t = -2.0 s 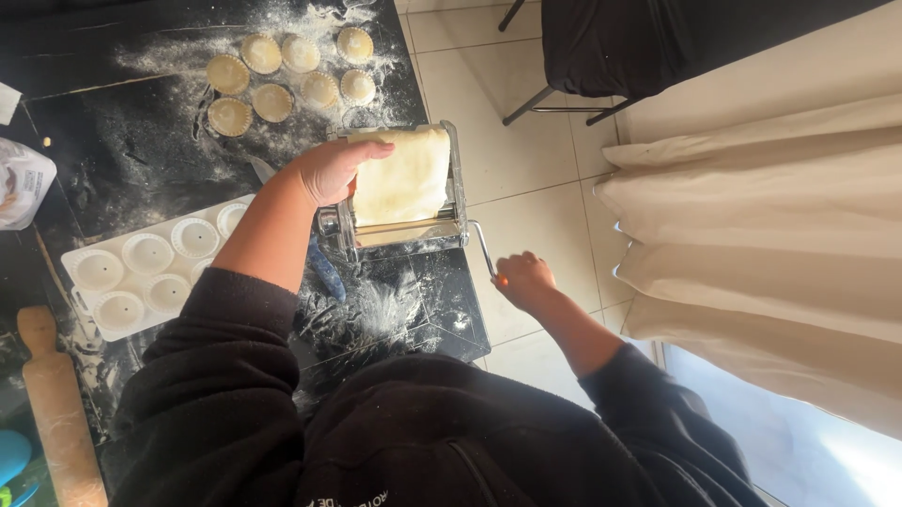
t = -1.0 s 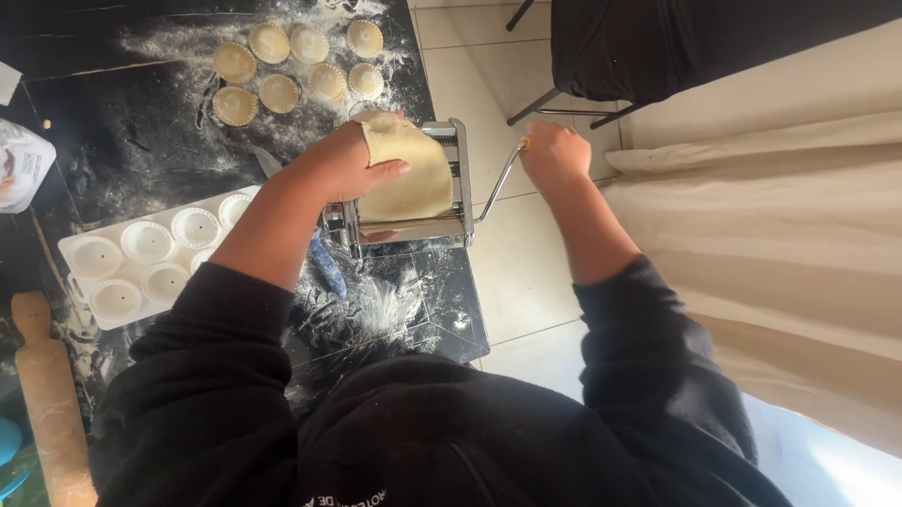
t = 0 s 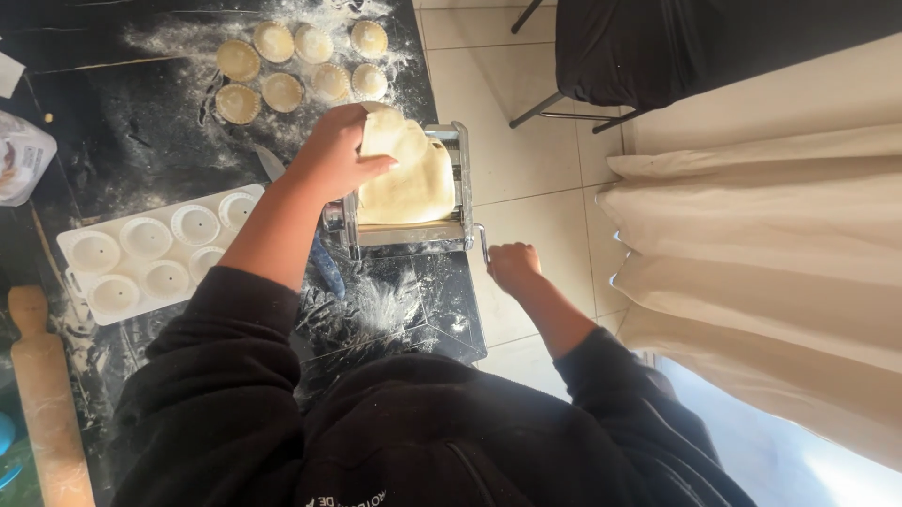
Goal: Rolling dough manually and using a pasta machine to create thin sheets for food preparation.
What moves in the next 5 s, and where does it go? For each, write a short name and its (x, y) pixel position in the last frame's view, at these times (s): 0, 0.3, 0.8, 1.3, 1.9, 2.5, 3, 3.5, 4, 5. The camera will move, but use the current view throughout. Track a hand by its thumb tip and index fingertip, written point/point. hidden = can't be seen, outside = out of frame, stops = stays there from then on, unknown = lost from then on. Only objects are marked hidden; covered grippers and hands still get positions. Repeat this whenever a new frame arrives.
pasta dough sheet: (406, 170) (397, 218) stops
pasta machine crank with orange grip: (490, 258) (514, 296) (549, 241) (512, 157) (489, 256) (548, 281) (527, 157) (485, 212) (511, 296) (509, 158)
left hand: (392, 163)/(389, 121) (353, 139)/(325, 114) (355, 185)/(341, 173) (354, 193)/(336, 178) stops
right hand: (488, 268)/(498, 266) (511, 302)/(521, 299) (544, 230)/(556, 238) (511, 153)/(521, 152) (488, 263)/(494, 260) (538, 271)/(553, 277) (529, 151)/(538, 149) (488, 210)/(488, 208) (512, 302)/(516, 295) (520, 153)/(519, 145)

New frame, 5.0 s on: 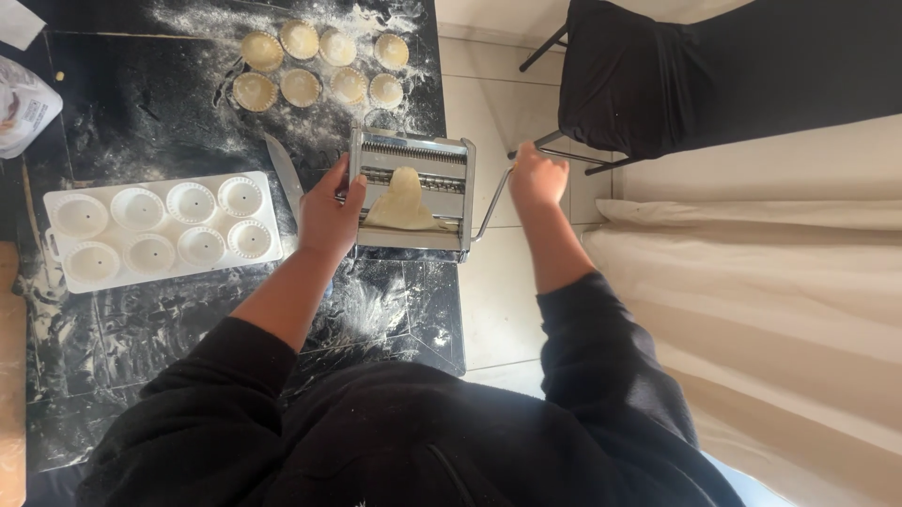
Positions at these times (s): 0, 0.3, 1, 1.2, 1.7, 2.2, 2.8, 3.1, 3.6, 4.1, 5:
pasta machine crank with orange grip: (513, 169) (483, 220) (522, 310) (548, 289) (523, 166) (476, 247) (538, 276) (537, 182) (484, 198) (490, 290) (508, 151)
left hand: (362, 180)/(347, 155) (365, 180)/(351, 155) (365, 178)/(353, 152) (365, 179)/(353, 152) (361, 178)/(344, 152) (360, 175)/(346, 149) (361, 175)/(349, 150) (361, 175)/(346, 149) (361, 176)/(345, 149) (361, 171)/(348, 149) (328, 178)/(345, 179)
right hand: (524, 165)/(524, 158) (486, 214)/(490, 211) (512, 325)/(521, 315) (536, 304)/(535, 287) (518, 171)/(523, 156) (472, 255)/(482, 249) (531, 279)/(533, 267) (539, 179)/(539, 165) (488, 190)/(486, 193) (486, 299)/(493, 300) (500, 161)/(506, 146)

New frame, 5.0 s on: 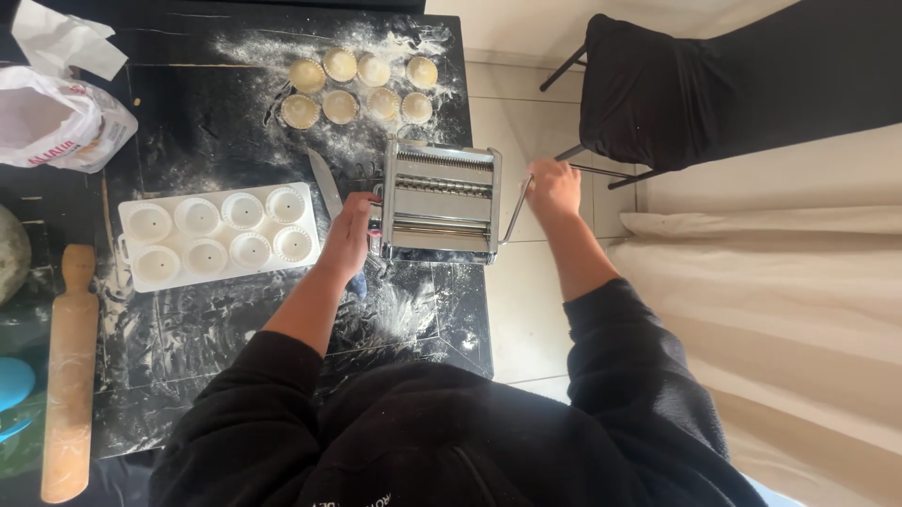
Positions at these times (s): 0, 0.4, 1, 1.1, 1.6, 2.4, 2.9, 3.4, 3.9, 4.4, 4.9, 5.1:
pasta dough sheet: hidden hidden hidden hidden hidden hidden hidden (438, 276) (434, 277) (334, 344) (254, 372) (240, 372)
left hand: (364, 202)/(378, 202) (383, 207)/(376, 207) (369, 197)/(368, 218) (372, 198)/(365, 216) (367, 199)/(365, 218) (380, 276)/(372, 278) (404, 292)/(407, 259) (425, 296)/(421, 286) (429, 279)/(435, 241) (287, 356)/(291, 334) (215, 371)/(191, 346) (255, 392)/(228, 348)
right hand: (524, 184)/(530, 170) (542, 212)/(545, 173) (476, 236)/(486, 235) (475, 234)/(487, 233) (471, 231)/(483, 232) (424, 305)/(425, 286) (434, 287)/(424, 259) (455, 310)/(458, 296) (456, 276)/(441, 271) (396, 334)/(387, 330) (332, 384)/(338, 362) (263, 406)/(270, 351)

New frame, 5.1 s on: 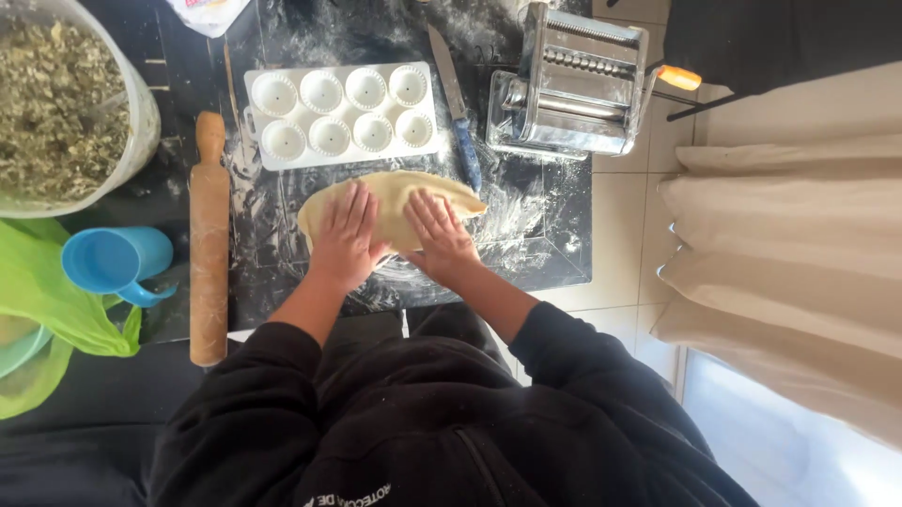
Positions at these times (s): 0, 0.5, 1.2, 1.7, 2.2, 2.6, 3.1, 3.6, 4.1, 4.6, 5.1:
pasta dough sheet: (393, 210) (384, 210) (412, 208) (428, 237) (406, 227) (550, 158) outside outside (647, 17) (650, 15) (655, 10)
pasta machine crank with orange grip: (676, 77) (676, 77) (676, 77) (676, 77) (676, 77) (676, 77) (676, 77) (638, 61) (612, 103) (596, 144) (629, 192)
left hand: (388, 242)/(371, 193) (323, 224)/(308, 193) (330, 227)/(334, 223) (378, 277)/(373, 224) (446, 243)/(454, 212) (548, 103)/(573, 132) outside outside outside/(631, 20) outside/(641, 23) outside/(655, 12)
right hand: (398, 253)/(408, 202) (442, 194)/(446, 166) (501, 213)/(496, 200) (499, 257)/(494, 241) (473, 229)/(458, 216) (628, 65)/(639, 38) (661, 72)/(677, 46) (631, 91)/(653, 47) (609, 121)/(619, 93) (594, 151)/(597, 138) (620, 192)/(631, 193)

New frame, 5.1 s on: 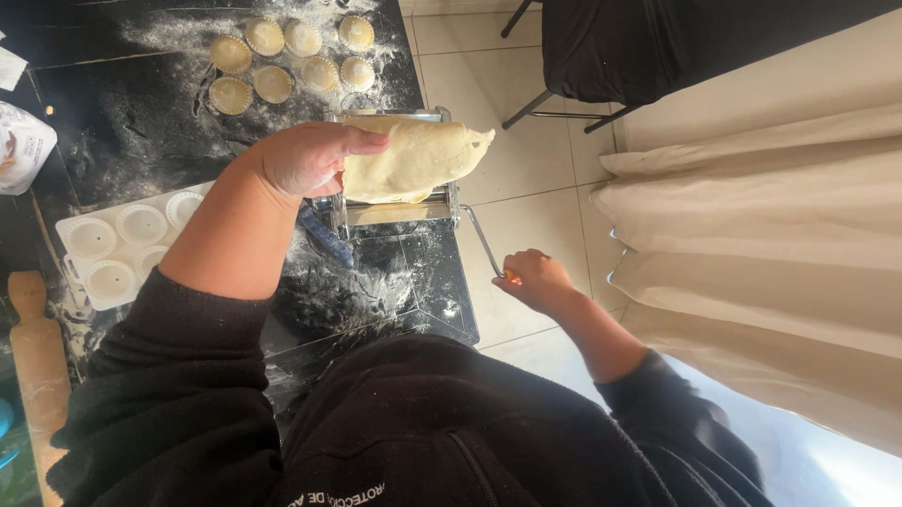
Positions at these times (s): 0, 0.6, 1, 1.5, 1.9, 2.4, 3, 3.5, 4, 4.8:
pasta dough sheet: (410, 159) (404, 144) (405, 137) (412, 136) (414, 140) (405, 148) (414, 150) (411, 148) (407, 152) (402, 154)
pasta machine crank with orange grip: (509, 276) (522, 152) (485, 137) (482, 250) (527, 262) (512, 137) (481, 239) (540, 248) (520, 135) (499, 275)
left hand: (385, 138)/(424, 149) (386, 124)/(422, 139) (382, 93)/(405, 111) (402, 95)/(427, 118) (410, 97)/(434, 111) (409, 116)/(420, 134) (422, 126)/(434, 97) (405, 138)/(414, 116) (391, 138)/(400, 108) (380, 138)/(389, 109)
right hand: (496, 281)/(511, 276) (514, 144)/(531, 146) (486, 134)/(501, 117) (479, 257)/(485, 246) (519, 268)/(535, 265) (511, 133)/(518, 133) (480, 247)/(487, 235) (534, 259)/(544, 252) (520, 134)/(528, 127) (492, 276)/(502, 268)

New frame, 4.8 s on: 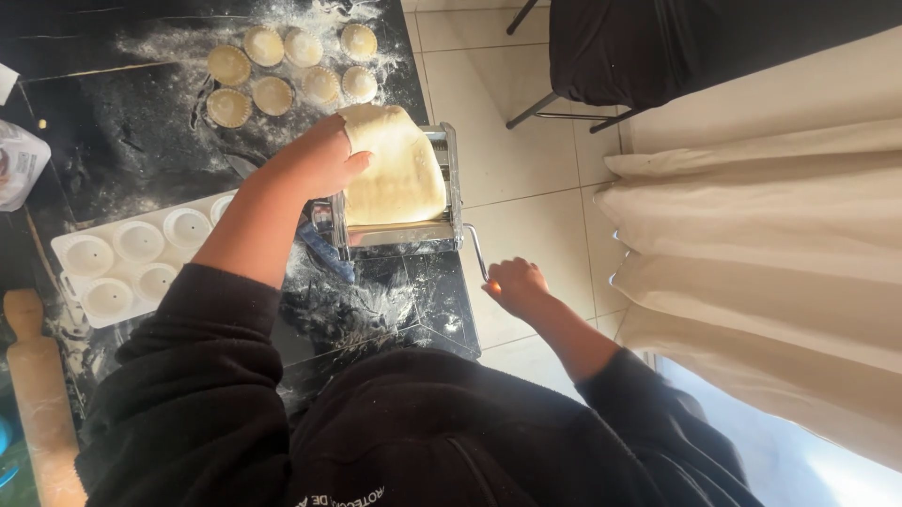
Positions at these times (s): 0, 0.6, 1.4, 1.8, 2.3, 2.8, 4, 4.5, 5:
pasta dough sheet: (393, 168) (397, 174) (384, 195) stops
pasta machine crank with orange grip: (492, 286) (541, 231) (478, 193) (488, 276) (538, 258) (505, 151) (536, 246) (497, 156) (481, 260)
left hand: (370, 154)/(380, 124) (369, 154)/(379, 137) (345, 186)/(322, 158) (353, 183)/(327, 168) (343, 187)/(329, 172) (337, 191)/(322, 174) stops
right hand: (485, 287)/(496, 279) (528, 229)/(547, 236) (478, 189)/(485, 193) (489, 279)/(496, 280) (527, 262)/(543, 262) (501, 146)/(513, 148) (527, 247)/(539, 248) (494, 154)/(507, 154) (480, 263)/(488, 262)

